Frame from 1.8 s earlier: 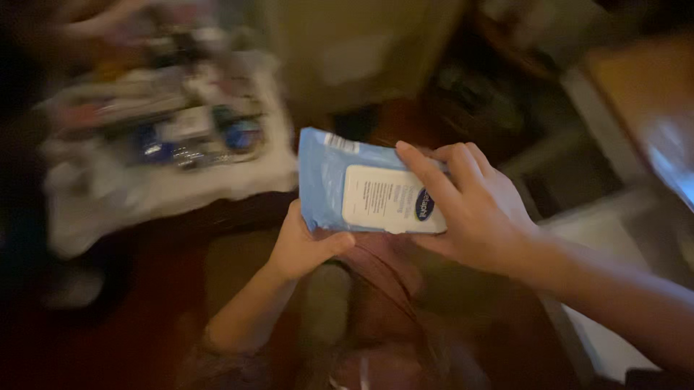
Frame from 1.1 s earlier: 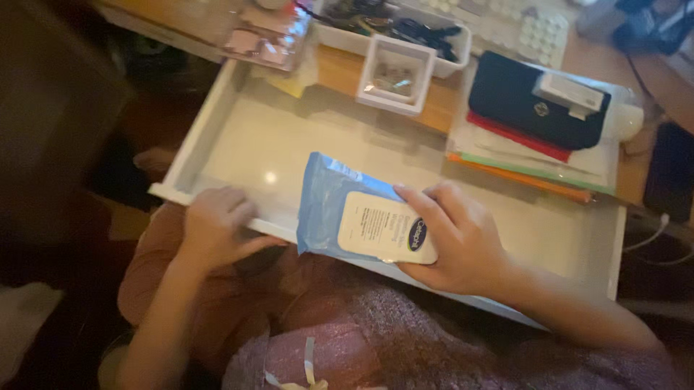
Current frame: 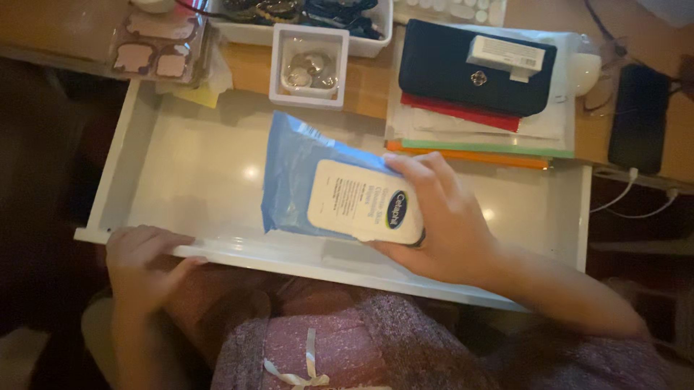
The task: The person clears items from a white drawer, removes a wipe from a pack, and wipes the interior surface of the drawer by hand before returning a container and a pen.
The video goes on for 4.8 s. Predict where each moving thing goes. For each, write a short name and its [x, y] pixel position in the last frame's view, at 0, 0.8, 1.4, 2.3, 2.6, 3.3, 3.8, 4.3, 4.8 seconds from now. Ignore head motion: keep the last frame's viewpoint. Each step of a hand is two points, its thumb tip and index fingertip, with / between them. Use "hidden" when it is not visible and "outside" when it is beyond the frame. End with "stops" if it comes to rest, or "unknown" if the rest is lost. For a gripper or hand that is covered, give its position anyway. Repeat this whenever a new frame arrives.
blue Cetaphil wipes pack: [342, 186] [335, 142] [342, 150] [354, 168] [349, 157] [344, 152] [357, 177] [347, 158] [343, 153]
left hand: [207, 256]/[186, 243] [358, 215]/[378, 177] [348, 202]/[364, 182] [352, 205]/[367, 182] [347, 203]/[354, 167] [346, 183]/[351, 155] [363, 187]/[373, 165] [350, 171]/[356, 151] [347, 170]/[353, 148]
right hand: [369, 241]/[392, 157] [365, 213]/[399, 123] [358, 202]/[379, 134] [408, 169]/[406, 143] [419, 145]/[413, 126] [388, 188]/[380, 170] [378, 182]/[381, 167] [365, 180]/[365, 170] [372, 177]/[379, 168]

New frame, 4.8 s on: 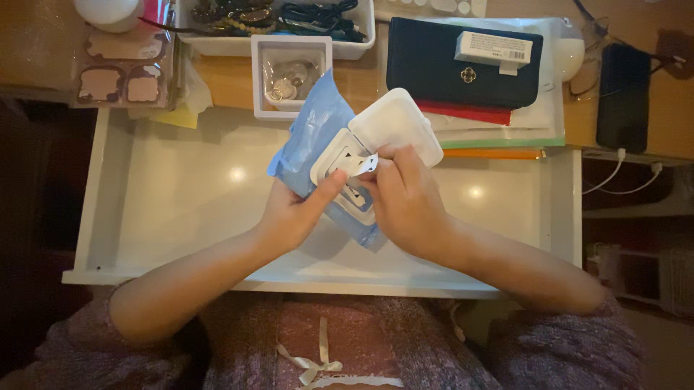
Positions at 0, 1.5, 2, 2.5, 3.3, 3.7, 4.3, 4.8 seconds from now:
blue Cetaphil wipes pack: [334, 160] [340, 160] [356, 177] [361, 192] [348, 187] [366, 200] [373, 208] [353, 179]
white wet wipe: hidden [370, 184] [424, 192] [398, 194] [382, 256] [426, 255] [493, 209] [394, 178]
left hand: [340, 178]/[343, 153] [334, 166]/[343, 153] [337, 173]/[348, 156] [372, 221]/[362, 168] [362, 203]/[328, 143] [363, 211]/[347, 152] [367, 224]/[367, 174] [353, 192]/[336, 140]
right hand: [365, 182]/[372, 173] [377, 202]/[378, 169] [448, 180]/[463, 170] [423, 179]/[430, 166] [395, 298]/[414, 270] [462, 289]/[488, 251] [546, 201]/[556, 179] [389, 195]/[395, 184]

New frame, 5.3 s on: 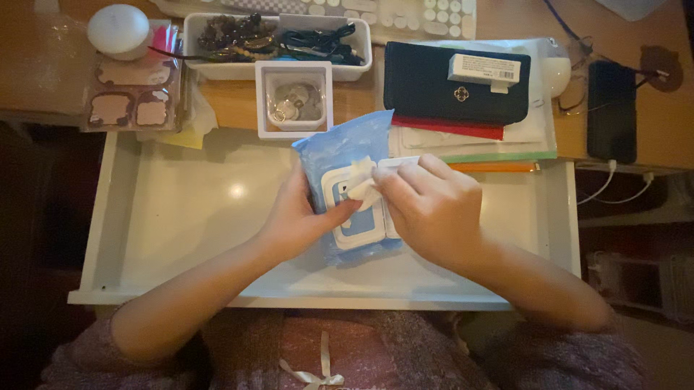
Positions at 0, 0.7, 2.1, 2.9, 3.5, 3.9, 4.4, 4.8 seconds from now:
blue Cetaphil wipes pack: [349, 187] [346, 193] [342, 186] [340, 175] [326, 157] [332, 159] [438, 145] [583, 53]
white wet wipe: [371, 182] [380, 179] [401, 199] [341, 238] [384, 208] [400, 204] [524, 175] [623, 137]
left hand: [354, 205]/[340, 163] [346, 203]/[334, 160] [331, 208]/[316, 142] [342, 211]/[330, 163] [320, 170]/[325, 151] [322, 194]/[325, 157] [346, 220]/[351, 185] [339, 194]/[339, 179]
right hand: [385, 189]/[378, 176] [404, 169]/[418, 176] [395, 198]/[414, 214] [349, 235]/[366, 222] [353, 231]/[388, 188] [365, 214]/[362, 203] [473, 203]/[457, 192] [600, 95]/[622, 91]

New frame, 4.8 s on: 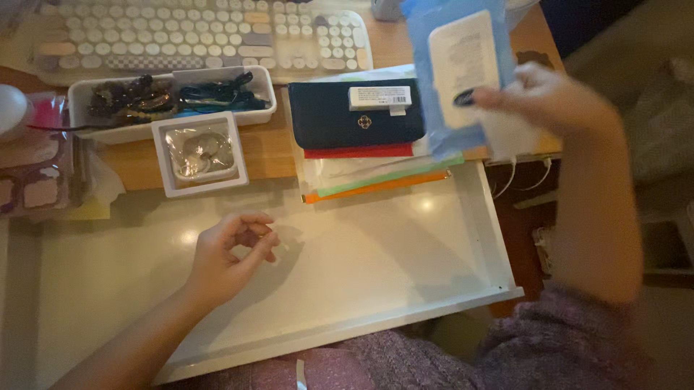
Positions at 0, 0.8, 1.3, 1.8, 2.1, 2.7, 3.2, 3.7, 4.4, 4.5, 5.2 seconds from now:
blue Cetaphil wipes pack: [461, 65] [441, 72] [462, 64] [457, 52] [440, 55] [448, 77] [435, 107] stops
white wet wipe: [510, 132] [503, 114] [520, 142] [530, 121] [502, 115] [499, 75] [335, 223] [327, 246] [322, 254] [324, 264] [325, 284]
left hand: [270, 239]/[267, 223] [278, 248]/[276, 231] [357, 230]/[375, 187] [450, 59]/outside [428, 56]/[409, 5] [408, 92]/[426, 38] [310, 256]/[306, 210] [314, 298]/[312, 252] [308, 273]/[309, 265] [309, 281]/[310, 270] [316, 301]/[312, 284]
right hand: [479, 102]/[501, 91] [468, 108]/[482, 92] [489, 109]/[488, 105] [498, 96]/[482, 94] [475, 81]/[480, 85] [471, 93]/[492, 83] [329, 227]/[324, 222] [330, 227]/[325, 217] [347, 236]/[354, 226] [355, 250]/[360, 238] [388, 219]/[401, 188]

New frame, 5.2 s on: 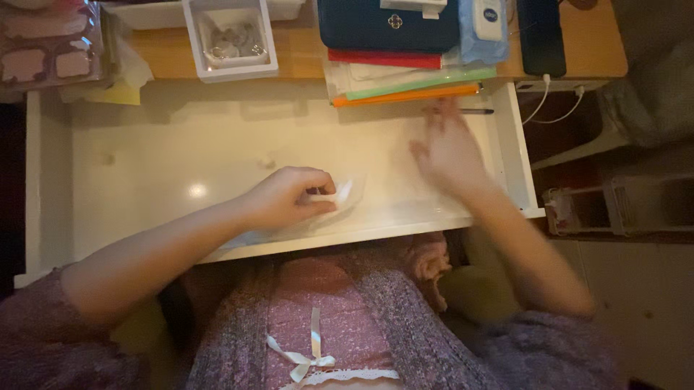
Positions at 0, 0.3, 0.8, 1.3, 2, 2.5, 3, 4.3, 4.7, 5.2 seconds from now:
white wet wipe: [342, 197] [341, 199] [340, 219] [336, 226] [345, 228] [347, 231] [348, 224] [96, 137] outside hidden
black pen: [466, 110] [466, 110] [466, 110] [466, 110] [466, 110] [447, 101] hidden [263, 207] stops
left hand: [331, 211]/[328, 196] [332, 211]/[329, 198] [323, 239]/[327, 221] [320, 247]/[333, 225] [330, 249]/[333, 232] [335, 247]/[331, 235] [331, 232]/[330, 222] [61, 91]/[82, 80] [6, 151]/outside [59, 239]/[69, 232]
right hand: [410, 144]/[427, 114] [407, 95]/[411, 82] [265, 98]/[276, 87] [94, 124]/[110, 106] [186, 236]/[159, 232] [392, 150]/[404, 108] [421, 89]/[424, 77] [288, 173]/[272, 154] [300, 201]/[281, 193] [283, 227]/[262, 216]

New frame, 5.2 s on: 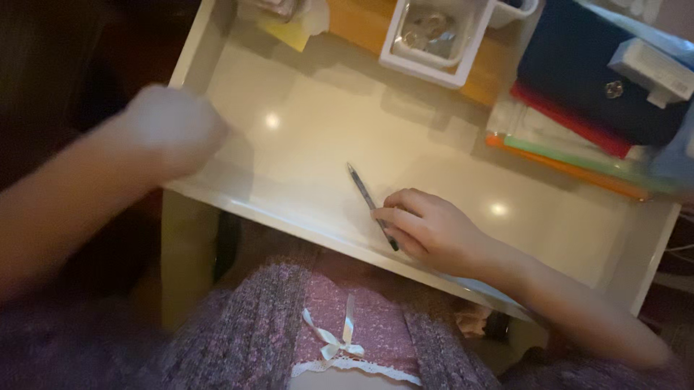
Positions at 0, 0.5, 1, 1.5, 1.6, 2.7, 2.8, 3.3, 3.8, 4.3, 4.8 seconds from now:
white wet wipe: hidden hidden hidden hidden hidden [331, 167] [320, 191] [333, 170] stops
black pen: [372, 206] [364, 207] [367, 206] [417, 221] stops
white square frame case with clear window: [434, 35] [434, 35] [434, 35] [434, 35] [434, 35] [434, 35] [434, 35] [434, 35] [434, 35] [436, 21] outside
small white bead: [192, 155] [192, 155] [192, 155] [192, 155] [192, 155] [192, 155] [192, 155] [395, 244] hidden hidden hidden
left hand: [195, 149]/[202, 145] [197, 167]/[200, 161] [177, 178]/[179, 175] [193, 191]/[198, 187] [209, 200]/[217, 181] [344, 145]/[350, 131] [354, 180]/[367, 169] [387, 246]/[404, 244] [403, 185]/[425, 177] [402, 74]/outside [376, 50]/outside
right hand: [390, 235]/[378, 217] [382, 237]/[368, 225] [368, 239]/[352, 225] [380, 202]/[368, 184] [380, 201]/[369, 182] [402, 182]/[398, 173] [442, 208]/[441, 197] [472, 297]/[471, 296] [426, 290]/[409, 275] [456, 187]/[451, 174] [463, 37]/[466, 8]

